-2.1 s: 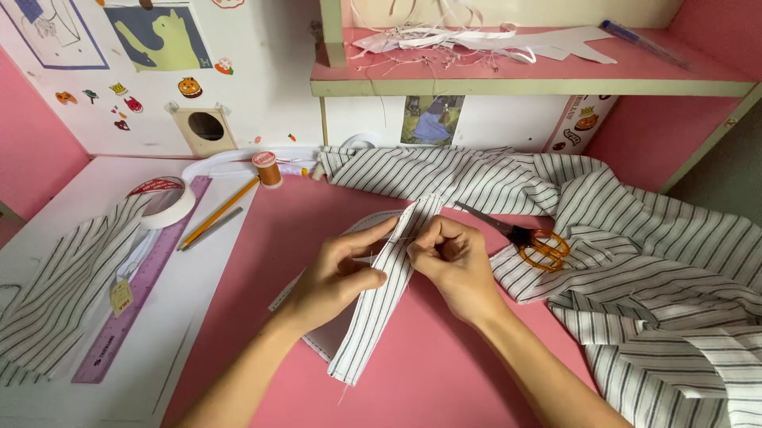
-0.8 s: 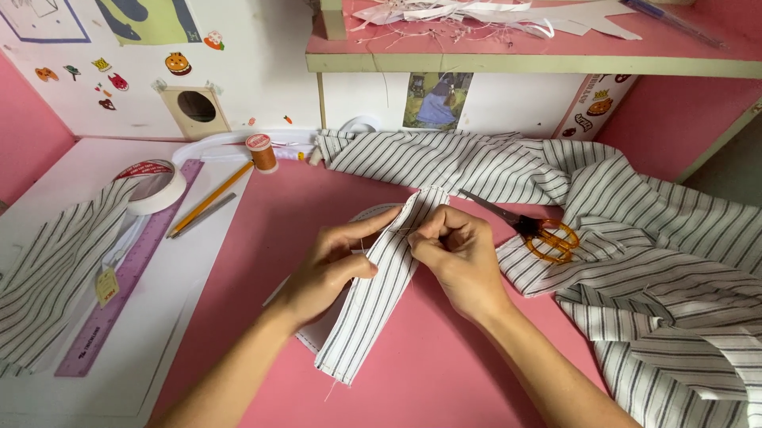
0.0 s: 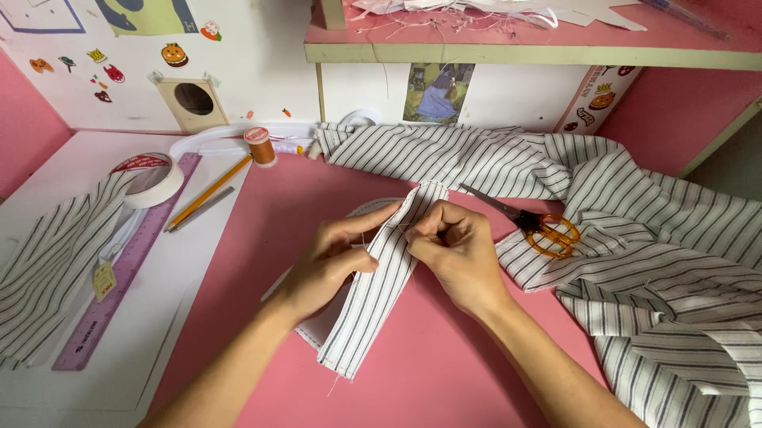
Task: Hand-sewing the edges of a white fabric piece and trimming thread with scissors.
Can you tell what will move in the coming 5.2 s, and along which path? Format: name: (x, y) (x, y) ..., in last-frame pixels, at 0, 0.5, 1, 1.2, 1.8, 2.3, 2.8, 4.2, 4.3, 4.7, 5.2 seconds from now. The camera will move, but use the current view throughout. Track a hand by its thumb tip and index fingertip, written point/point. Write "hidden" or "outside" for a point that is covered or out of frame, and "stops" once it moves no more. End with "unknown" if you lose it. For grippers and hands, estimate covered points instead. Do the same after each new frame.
white fabric piece with striped band: (361, 288) (366, 287) (352, 289) (349, 283) (364, 301) (406, 331) (416, 326) (419, 319) (420, 319) (388, 261) (365, 245)
sewing needle with thread: (402, 226) (403, 231) (393, 240) (390, 239) hidden hidden hidden (393, 223) (392, 221) (469, 186) (571, 164)
left hand: (376, 263)/(408, 194) (373, 246)/(396, 206) (396, 264)/(395, 218) (408, 257)/(400, 213) (405, 242)/(381, 167) (394, 249)/(387, 230) (391, 236)/(394, 239) (395, 230)/(398, 222) (390, 228)/(393, 222) (337, 204)/(333, 207) (305, 196)/(299, 200)
right hand: (410, 240)/(408, 236) (409, 240)/(408, 235) (401, 245)/(404, 243) (400, 244)/(400, 244) (414, 222)/(403, 221) (410, 222)/(403, 221) (424, 204)/(424, 197) (402, 221)/(397, 220) (404, 219)/(398, 219) (486, 178)/(486, 179) (576, 161)/(574, 166)

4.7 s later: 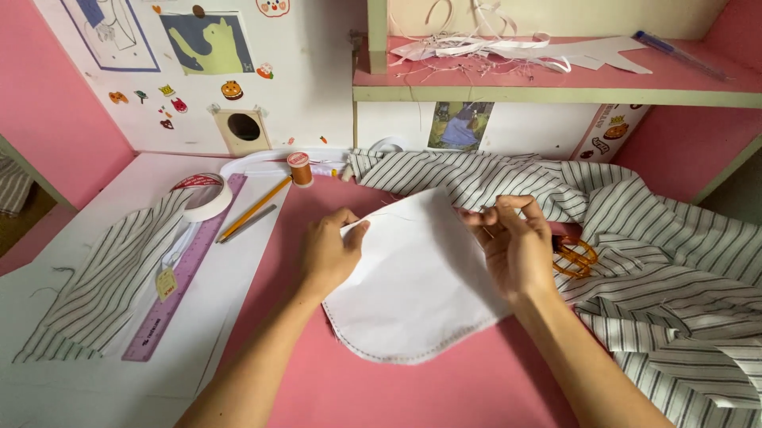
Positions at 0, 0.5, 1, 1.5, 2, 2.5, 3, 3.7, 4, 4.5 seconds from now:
white fabric piece with striped band: (411, 278) (388, 263) (417, 288) (427, 339) (426, 336) (425, 335) (436, 322) (430, 301) (431, 311) (391, 335)
sewing needle with thread: (488, 210) (584, 193) (484, 209) (436, 222) (419, 248) (416, 247) (420, 238) (421, 233) (443, 237) (601, 207)
left hand: (365, 224)/(361, 227) (336, 215)/(330, 220) (368, 230)/(372, 221) (419, 258)/(401, 265) (404, 252)/(407, 245) (402, 253)/(405, 243) (403, 250)/(417, 249) (398, 241)/(418, 236) (413, 245)/(432, 241) (375, 248)/(378, 243)
right hand: (504, 204)/(504, 205) (588, 190)/(587, 195) (485, 205)/(480, 207) (449, 233)/(432, 224) (429, 252)/(428, 261) (428, 256)/(426, 264) (428, 240)/(423, 245) (467, 223)/(470, 205) (450, 227)/(450, 234) (600, 220)/(614, 209)

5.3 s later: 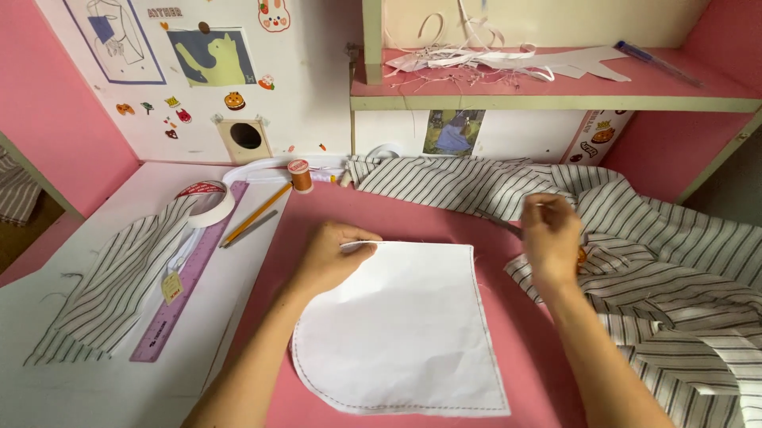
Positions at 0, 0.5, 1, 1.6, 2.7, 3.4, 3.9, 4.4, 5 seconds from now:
white fabric piece with striped band: (399, 331) (417, 333) (416, 332) (433, 334) (387, 317) (375, 297) (380, 293) stops
sewing needle with thread: (533, 202) (416, 246) (413, 246) (419, 246) hidden (423, 250) stops
left hand: (375, 248)/(381, 237) (393, 251)/(401, 240) (395, 249)/(400, 239) (401, 255)/(417, 253) (416, 232)/(406, 223) (395, 245)/(415, 238) (404, 249)/(429, 242) (396, 248)/(411, 239) (398, 250)/(410, 238)
right hand: (532, 197)/(522, 204) (427, 255)/(425, 258) (426, 259)/(424, 261) (427, 246)/(424, 251) (434, 244)/(432, 251) (420, 263)/(420, 265) stops

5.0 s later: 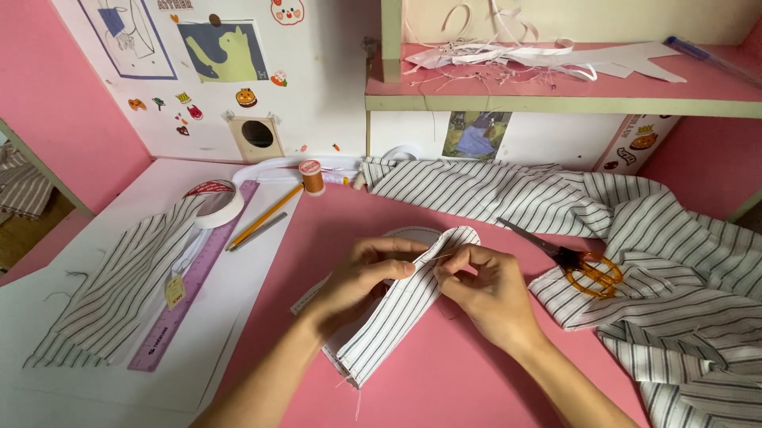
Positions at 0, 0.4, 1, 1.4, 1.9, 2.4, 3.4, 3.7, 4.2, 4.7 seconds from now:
white fabric piece with striped band: (393, 307) (394, 304) (396, 307) (400, 289) (399, 287) (374, 285) (407, 285) (402, 291) (409, 300) (409, 300)
sewing needle with thread: (442, 258) (437, 258) (437, 258) (436, 256) (429, 260) (444, 259) (292, 173) (298, 177) (432, 261) (467, 224)
left hand: (414, 264)/(427, 250) (413, 264)/(428, 250) (416, 265)/(428, 248) (431, 279)/(434, 246) (436, 287)/(435, 250) (442, 264)/(446, 254) (293, 173)/(304, 182) (298, 176)/(309, 186) (427, 258)/(428, 260) (416, 243)/(407, 214)
right hand: (438, 278)/(439, 279) (438, 279)/(440, 279) (437, 275)/(439, 274) (445, 265)/(439, 263) (435, 262)/(430, 266) (454, 251)/(437, 261) (453, 258)/(459, 237) (455, 253)/(477, 232) (435, 266)/(424, 271) (471, 231)/(460, 243)

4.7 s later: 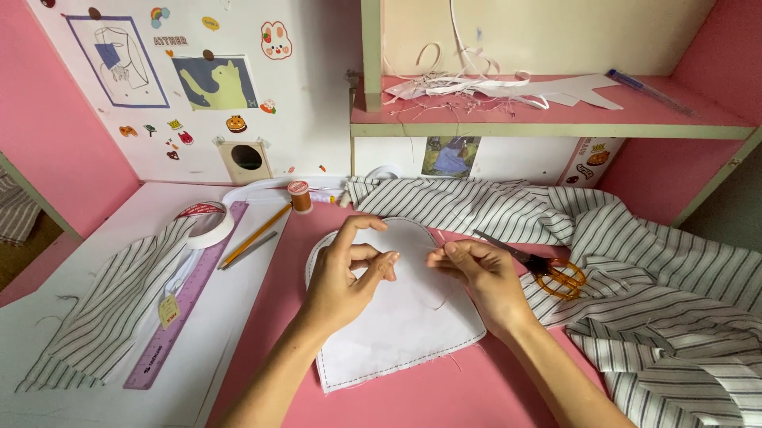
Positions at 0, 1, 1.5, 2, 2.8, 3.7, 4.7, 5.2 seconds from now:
white fabric piece with striped band: (395, 307) (381, 300) (351, 296) (340, 288) (338, 273) (326, 277) (337, 279) (337, 288)
sewing needle with thread: (442, 238) (631, 186) (696, 207) (474, 245) (458, 249) stops
orange-handled scissors: (537, 264) (537, 264) (537, 264) (537, 264) (535, 266) (441, 318) (437, 349) (442, 366)
left hand: (395, 256)/(386, 230) (432, 363)/(434, 281) (363, 367)/(386, 270) (402, 334)/(406, 297) (360, 286)/(355, 295) (347, 279)/(346, 296) (349, 280)/(346, 291) (287, 384)/(296, 384)
right hand: (445, 243)/(436, 255) (619, 192)/(605, 205) (695, 212)/(671, 220) (468, 261)/(466, 252) (545, 271)/(541, 262) (466, 337)/(452, 300) (455, 365)/(453, 353) (459, 383)/(447, 349)

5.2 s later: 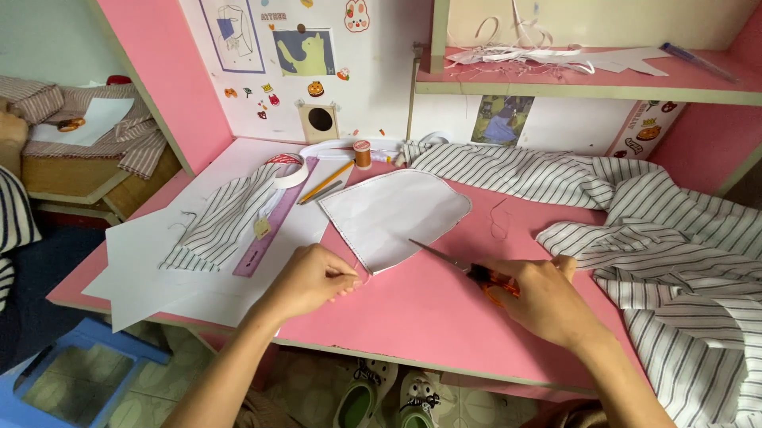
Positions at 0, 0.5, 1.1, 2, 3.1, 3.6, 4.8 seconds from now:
white fabric piece with striped band: (393, 216) (393, 216) (392, 224) (396, 227) (384, 231) (381, 226) (426, 212)
orange-handled scissors: (477, 273) (466, 327) (413, 316) (422, 317) (409, 311) (407, 300) (595, 203)
left hand: (353, 282)/(358, 285) (353, 277)/(349, 292) (359, 286)/(363, 294) (345, 286)/(354, 282) (343, 282)/(341, 286) (342, 285)/(339, 295) (489, 55)/(497, 50)
right hand: (490, 296)/(483, 272) (461, 333)/(481, 350) (404, 317)/(409, 336) (420, 310)/(412, 336) (397, 321)/(403, 330) (402, 311)/(398, 310) (591, 221)/(597, 209)

